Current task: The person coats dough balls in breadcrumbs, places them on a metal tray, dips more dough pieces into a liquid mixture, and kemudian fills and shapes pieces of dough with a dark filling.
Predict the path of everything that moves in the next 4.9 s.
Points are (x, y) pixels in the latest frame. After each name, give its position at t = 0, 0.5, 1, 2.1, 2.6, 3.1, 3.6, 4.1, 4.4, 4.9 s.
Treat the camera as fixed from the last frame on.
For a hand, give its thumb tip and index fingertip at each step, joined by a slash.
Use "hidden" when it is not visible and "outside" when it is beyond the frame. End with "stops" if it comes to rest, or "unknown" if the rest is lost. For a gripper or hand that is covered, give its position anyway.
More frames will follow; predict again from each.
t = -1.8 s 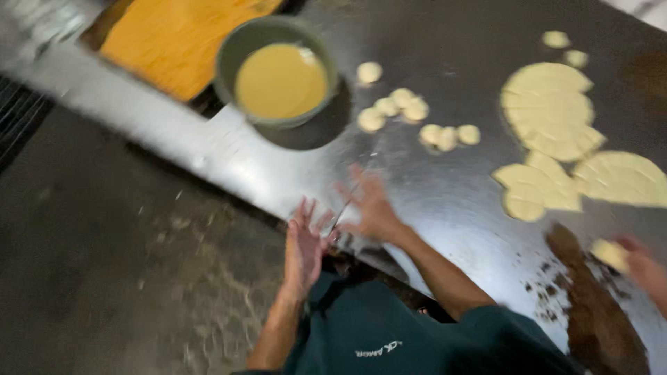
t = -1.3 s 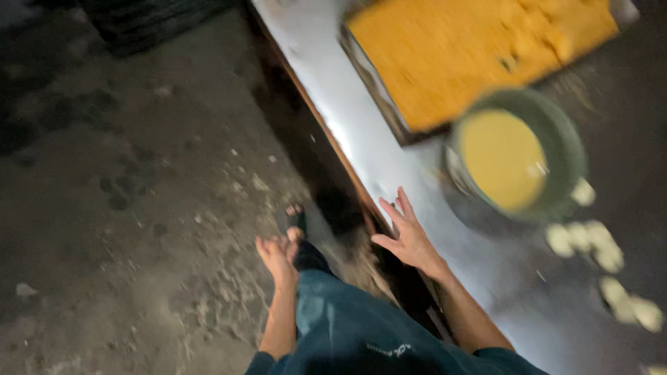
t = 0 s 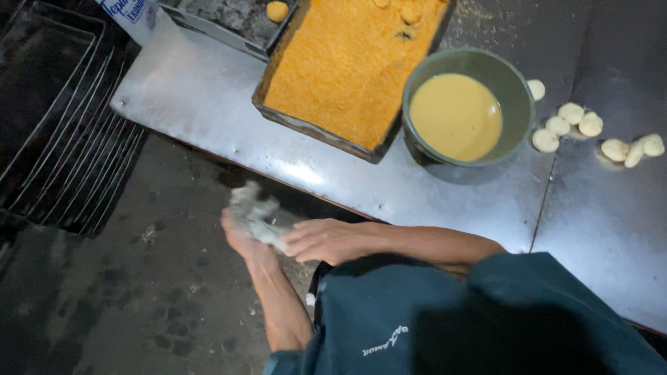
striped white cloth: (258, 217) (303, 167) (257, 135) (248, 150) stops
small scored dough slab: hidden hidden hidden outside outside (664, 225) stops
bunch of dough balls: (592, 132) (592, 132) (592, 132) (592, 132) (592, 132) (587, 122) (572, 129) (580, 138) (532, 109) (439, 117)
left hand: (230, 205)/(251, 188) (281, 156)/(285, 167) (297, 149)/(292, 139) outside outside (565, 127)/(553, 116) (566, 118)/(546, 101) (588, 124)/(592, 113) (529, 106)/(531, 92) (437, 112)/(426, 103)
right hand: (311, 250)/(286, 243) (323, 191)/(301, 173) (459, 246)/(464, 234) outside outside outside (621, 135)/(626, 120) (597, 145)/(602, 118) (548, 122)/(554, 84) (519, 115)/(520, 98)

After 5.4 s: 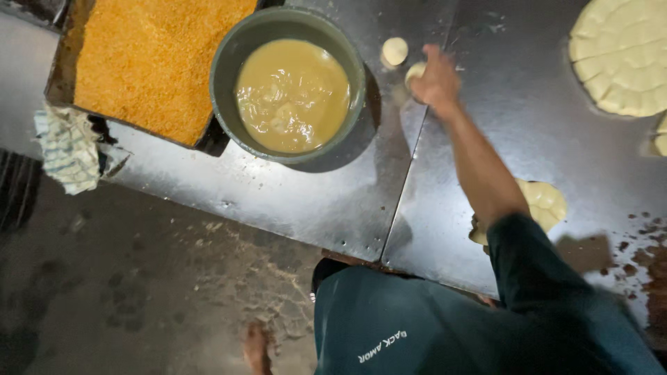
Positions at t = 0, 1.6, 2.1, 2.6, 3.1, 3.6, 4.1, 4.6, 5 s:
small scored dough slab: (537, 208) (537, 208) (532, 209) (538, 214) (524, 214) stops
small dough piece: hidden hidden (490, 220) (427, 235) (430, 236) (486, 212) (405, 222) (405, 220) (383, 222)
left hand: (259, 312)/(268, 318) (366, 237)/(365, 233) (494, 229)/(479, 222) (433, 237)/(431, 223) (427, 222)/(429, 213) (462, 214)/(469, 205) (412, 222)/(402, 207) (406, 221)/(404, 212) (383, 221)/(383, 214)
right hand: (413, 83)/(429, 49) (485, 259)/(479, 253) (520, 235)/(529, 232) (495, 253)/(509, 232) (433, 238)/(444, 217) (476, 247)/(488, 230) (642, 281)/(663, 280) (634, 289)/(643, 284) (624, 276)/(629, 269)

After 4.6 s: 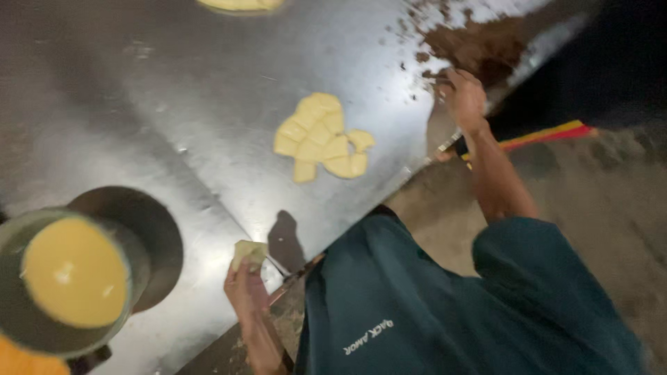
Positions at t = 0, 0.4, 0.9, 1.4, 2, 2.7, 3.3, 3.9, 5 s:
small dough piece: (249, 254) (247, 266) (242, 276) (288, 201) (241, 227) (227, 271) (212, 273) (220, 268) hidden
pinch of dark filling: (442, 79) (441, 81) (436, 89) (319, 166) (235, 234) hidden hidden hidden hidden
left hand: (246, 258)/(246, 248) (237, 274)/(240, 263) (237, 276)/(236, 266) (273, 211)/(280, 202) (234, 239)/(231, 227) (198, 291)/(206, 273) (179, 284)/(215, 268) (193, 275)/(216, 253) (201, 350)/(203, 343)
right hand: (448, 87)/(448, 77) (433, 87)/(434, 75) (439, 96)/(438, 87) (327, 172)/(321, 164) (232, 220)/(220, 215) (224, 274)/(211, 269) (202, 294)/(192, 292) (201, 295)/(193, 289) (279, 229)/(261, 207)

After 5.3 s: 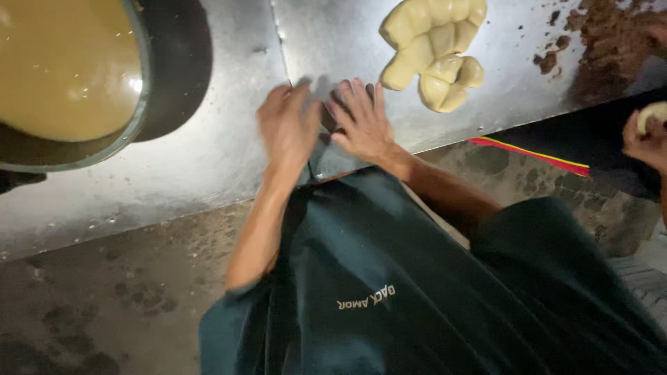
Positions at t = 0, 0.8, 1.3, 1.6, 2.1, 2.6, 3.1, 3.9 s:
small dough piece: (397, 73) (195, 242) (326, 158) (364, 116) (319, 139) (340, 118) (303, 135) (288, 177)
pinch of dark filling: hidden hidden hidden hidden (529, 48) (537, 44) (307, 124) hidden
left hand: (313, 109)/(304, 91) (198, 229)/(191, 215) (316, 144)/(316, 137) (336, 115)/(342, 102) (305, 139)/(297, 125) (323, 118)/(321, 107) (293, 120)/(296, 103) (286, 166)/(271, 139)
right hand: (336, 139)/(337, 102) (216, 153)/(198, 146) (340, 137)/(340, 117) (363, 145)/(365, 124) (532, 58)/(531, 47) (547, 50)/(540, 45) (318, 128)/(313, 118) (307, 166)/(296, 164)

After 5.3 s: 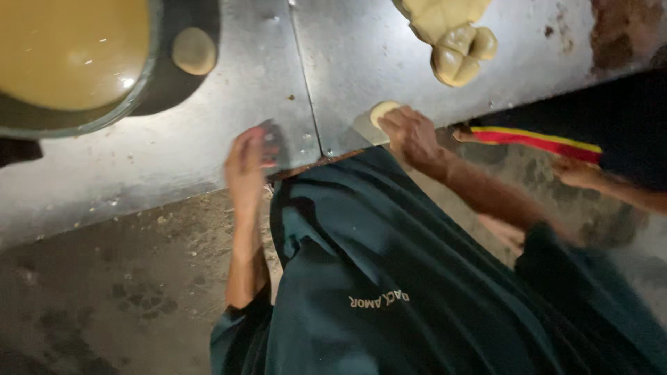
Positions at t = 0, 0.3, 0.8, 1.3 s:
small dough piece: (385, 114) (352, 107) (300, 97) (250, 87)
small dough piece: hidden hidden outside (371, 104)
left hand: (256, 139)/(261, 130) (205, 197)/(205, 185) (353, 28)/(342, 5) (258, 91)/(241, 63)
right hand: (391, 132)/(380, 122) (353, 88)/(349, 59) (348, 108)/(351, 68) (373, 110)/(365, 83)

